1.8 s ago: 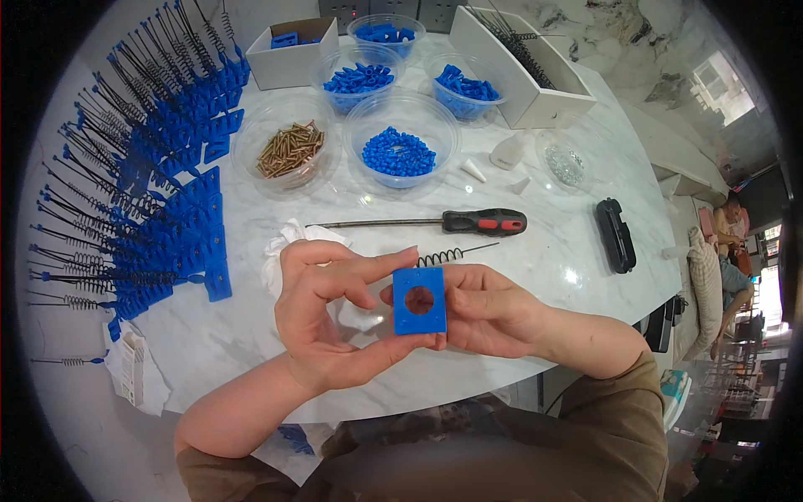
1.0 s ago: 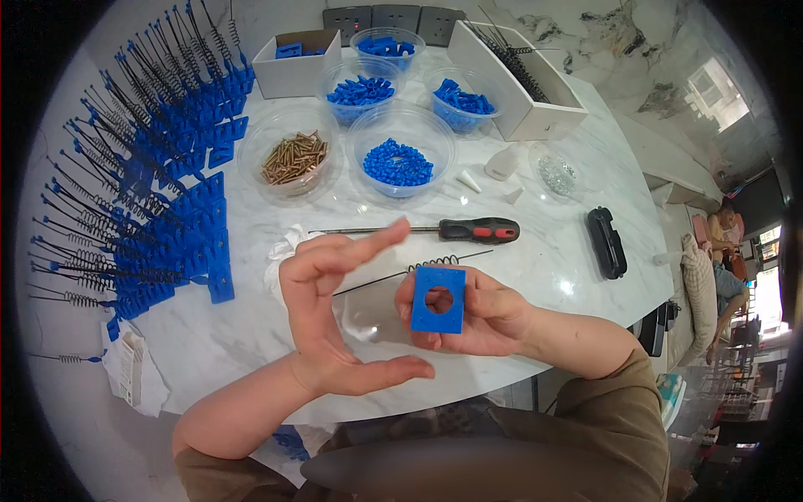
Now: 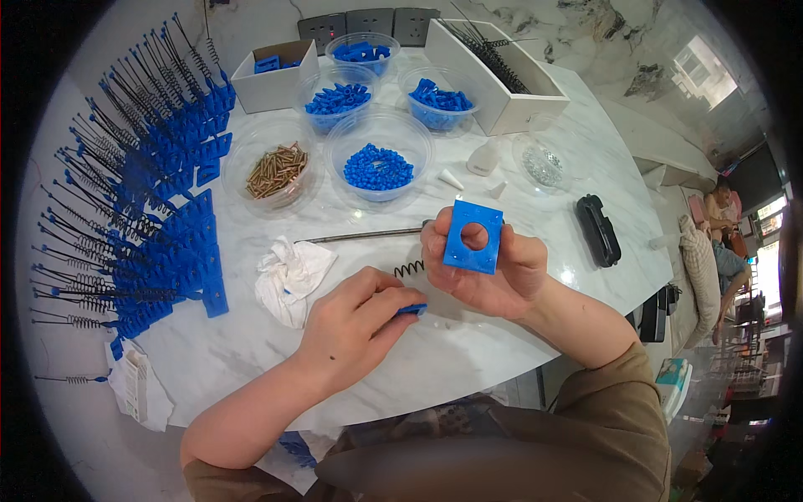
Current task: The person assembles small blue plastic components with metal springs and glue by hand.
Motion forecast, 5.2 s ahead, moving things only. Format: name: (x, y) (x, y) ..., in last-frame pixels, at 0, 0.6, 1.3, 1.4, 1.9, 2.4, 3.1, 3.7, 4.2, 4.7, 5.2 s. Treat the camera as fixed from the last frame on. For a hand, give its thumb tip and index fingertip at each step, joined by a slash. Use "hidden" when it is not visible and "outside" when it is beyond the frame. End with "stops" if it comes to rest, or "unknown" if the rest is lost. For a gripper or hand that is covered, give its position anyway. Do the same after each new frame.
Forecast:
blue plate with round hole: (474, 237) (466, 225) (458, 227) (458, 228) (433, 263) (420, 277) (418, 280) stops
blue slotted base block: (412, 309) (410, 294) (416, 285) (416, 282) (419, 281) (402, 284) (394, 284) (413, 283) stops
left hand: (407, 323)/(414, 294) (413, 317)/(413, 264) (386, 275)/(410, 247) (385, 271)/(408, 244) (390, 277)/(417, 253) (382, 267)/(414, 255) (381, 269)/(409, 257) (383, 274)/(408, 259) stops
right hand: (517, 228)/(426, 225) (508, 213)/(425, 212) (496, 225)/(426, 206) (490, 231)/(428, 204) (444, 287)/(422, 235) (438, 293)/(412, 245) (442, 297)/(412, 256) (438, 298)/(408, 258) (437, 299)/(409, 262) stops

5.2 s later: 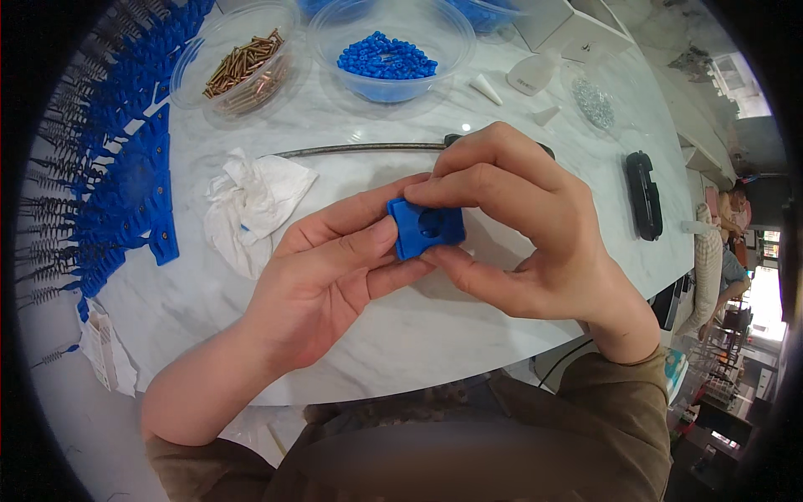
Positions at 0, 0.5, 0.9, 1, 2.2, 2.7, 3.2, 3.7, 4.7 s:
blue plate with round hole: (429, 225) (423, 231) (414, 230) (413, 231) (407, 233) (416, 229) (409, 232) (409, 232) (402, 229)
blue slotted base block: (427, 226) (423, 232) (416, 230) (414, 231) (410, 234) (419, 229) (412, 232) (411, 232) (402, 229)
left hand: (385, 215)/(418, 184) (378, 221)/(414, 185) (375, 221)/(409, 184) (375, 221)/(409, 184) (364, 221)/(400, 183) unknown
right hand: (458, 250)/(426, 198) (450, 249)/(426, 197) (441, 255)/(428, 203) (439, 256)/(427, 204) (435, 258)/(423, 205) (436, 256)/(423, 207) (436, 255)/(427, 208) (437, 253)/(426, 205) (503, 183)/(469, 183)

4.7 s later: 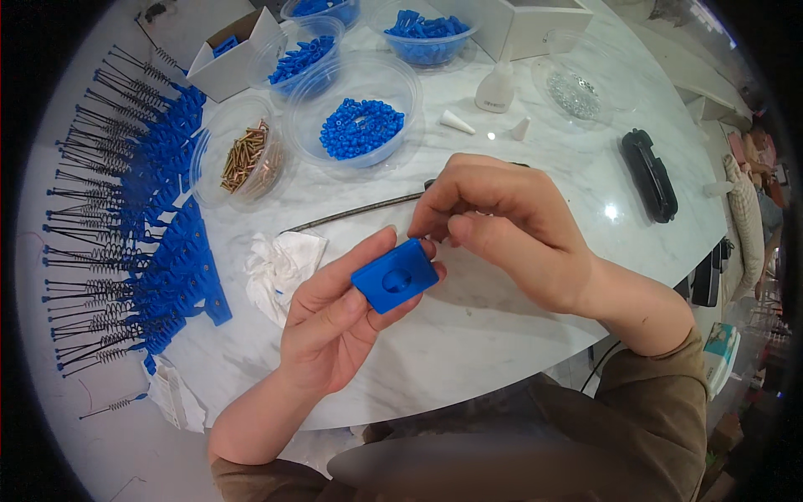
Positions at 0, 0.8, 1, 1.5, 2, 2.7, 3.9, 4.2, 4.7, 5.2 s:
blue plate with round hole: (395, 277) (401, 276) (398, 273) (398, 269) (397, 269) (398, 270) (396, 264) (404, 261) (413, 261) (413, 260)
blue slotted base block: (395, 277) (401, 276) (398, 273) (398, 269) (397, 269) (398, 270) (401, 271) (408, 269) (416, 272) (418, 271)
left hand: (354, 291)/(387, 227) (355, 281)/(379, 226) (355, 278)/(387, 227) (356, 291)/(383, 227) (391, 321)/(386, 226) (391, 303)/(393, 226) (388, 290)/(395, 239) (393, 285)/(403, 240) (398, 285)/(411, 245) (403, 282)/(409, 242)
right hand: (464, 224)/(438, 229) (433, 255)/(437, 242) (430, 249)/(436, 238) (429, 248)/(434, 230) (438, 259)/(427, 231) (432, 286)/(422, 240) (426, 264)/(422, 243) (431, 264)/(427, 243) stops

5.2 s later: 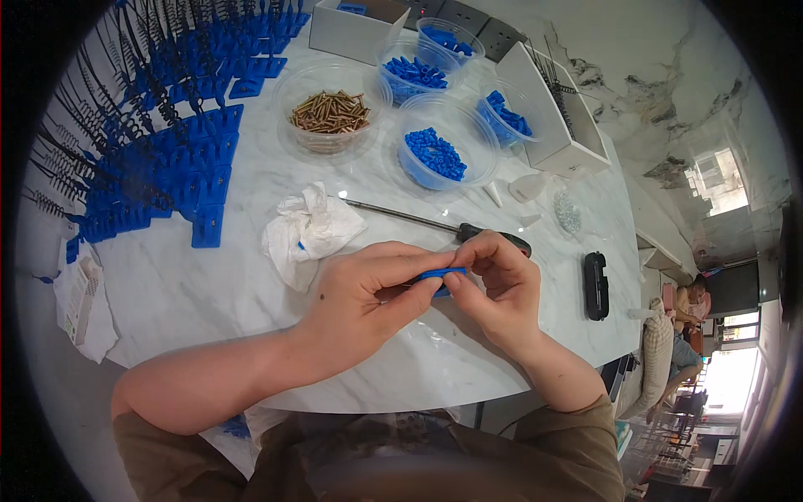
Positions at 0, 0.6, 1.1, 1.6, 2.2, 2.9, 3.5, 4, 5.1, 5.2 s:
blue plate with round hole: (442, 272) (434, 267) (427, 263) (429, 266) (431, 268) (451, 255) (460, 256) (455, 259) (447, 254) (446, 256)
blue slotted base block: (442, 282) (434, 270) (427, 265) (429, 268) (431, 269) (451, 255) (460, 256) (455, 260) (447, 254) (446, 256)
left hand: (430, 286)/(450, 257) (420, 269)/(438, 247) (416, 258)/(433, 240) (426, 287)/(441, 244) (421, 284)/(438, 240) (403, 245)/(419, 228) (411, 267)/(421, 250) (409, 270)/(414, 257) (387, 260)/(406, 252) (387, 262)/(402, 256)
right hand: (447, 282)/(456, 264) (448, 280)/(449, 247) (444, 285)/(443, 238) (444, 284)/(451, 233) (443, 289)/(446, 241) (466, 273)/(465, 230) (471, 275)/(477, 231) (463, 280)/(476, 238) (464, 270)/(464, 235) (462, 272)/(462, 236)

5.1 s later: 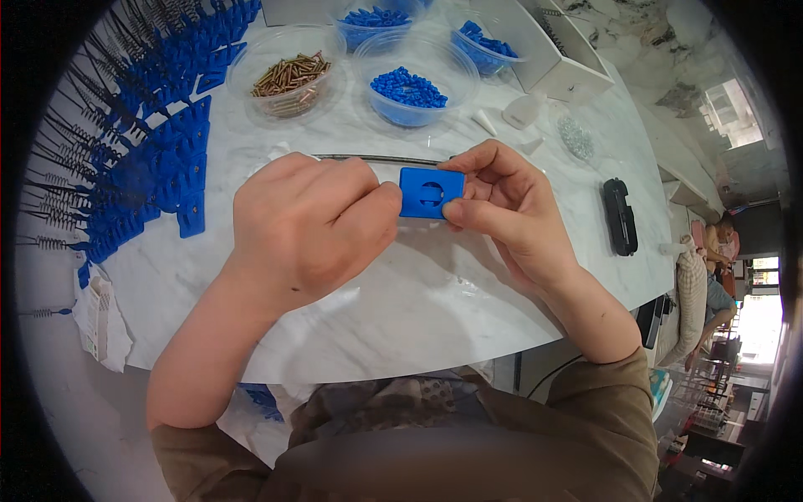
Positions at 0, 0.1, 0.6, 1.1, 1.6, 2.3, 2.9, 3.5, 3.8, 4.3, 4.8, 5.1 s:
blue plate with round hole: (432, 193) (430, 196) (422, 202) (423, 216) (447, 226) (452, 194) (434, 179) (449, 222) (432, 238) (444, 250) (442, 265) (430, 249)
blue slotted base block: (432, 193) (430, 196) (422, 202) (427, 200) (452, 206) (453, 182) (437, 192) (453, 233) (437, 246) (447, 255) (444, 271) (432, 258)
left hand: (367, 211)/(382, 197) (368, 214)/(379, 203) (368, 214)/(370, 210) (380, 218)/(381, 210) (380, 185)/(373, 210) (400, 186)/(422, 213) (406, 218)/(402, 220) (414, 256)/(423, 237) (423, 273)/(443, 219) (421, 280)/(448, 231) (419, 284)/(451, 245) (410, 275)/(431, 231)
right hand: (454, 209)/(449, 170) (452, 211)/(447, 171) (443, 226)/(440, 183) (459, 227)/(445, 207) (469, 234)/(474, 226) (474, 204)/(488, 180) (490, 186)/(467, 169) (467, 222)/(477, 203) (455, 237)/(462, 215) (459, 248)/(469, 226) (460, 259)/(471, 240) (466, 246)/(475, 224)

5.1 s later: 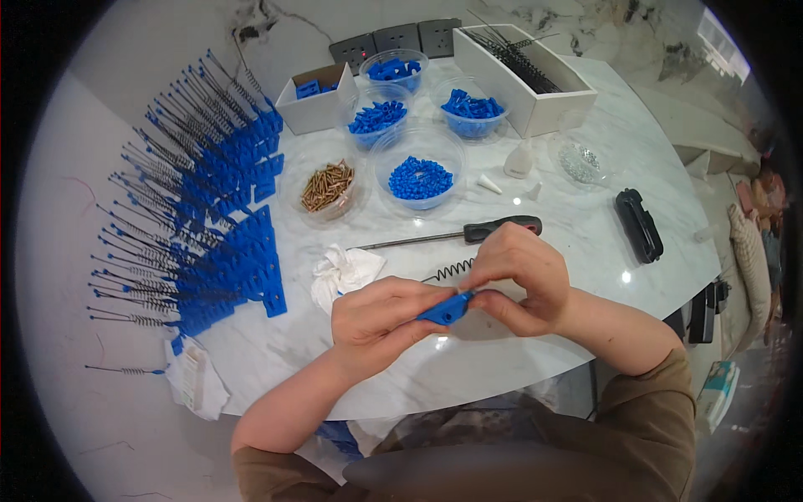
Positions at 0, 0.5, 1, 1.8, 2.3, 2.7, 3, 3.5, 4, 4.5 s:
blue plate with round hole: (444, 305) (366, 252) (490, 390) (452, 337) (414, 295) (392, 283) (357, 226) (360, 226) (382, 227) (432, 270)
blue slotted base block: (447, 311) (366, 252) (491, 396) (455, 343) (419, 302) (396, 288) (357, 226) (360, 226) (382, 227) (432, 270)
left hand: (438, 325)/(442, 292) (367, 275)/(336, 240) (468, 396)/(499, 409) (444, 343)/(458, 356) (420, 308)/(412, 316) (403, 292)/(378, 285) (373, 242)/(340, 205) (373, 238)/(354, 205) (392, 245)/(378, 207) (434, 287)/(430, 240)
right hand: (471, 298)/(467, 282) (494, 235)/(489, 218) (368, 242)/(362, 223) (325, 177)/(322, 177) (328, 176)/(319, 175) (406, 78)/(402, 77) (484, 84)/(478, 82) (463, 91)/(461, 89) (450, 39)/(450, 29) (457, 236)/(439, 226)

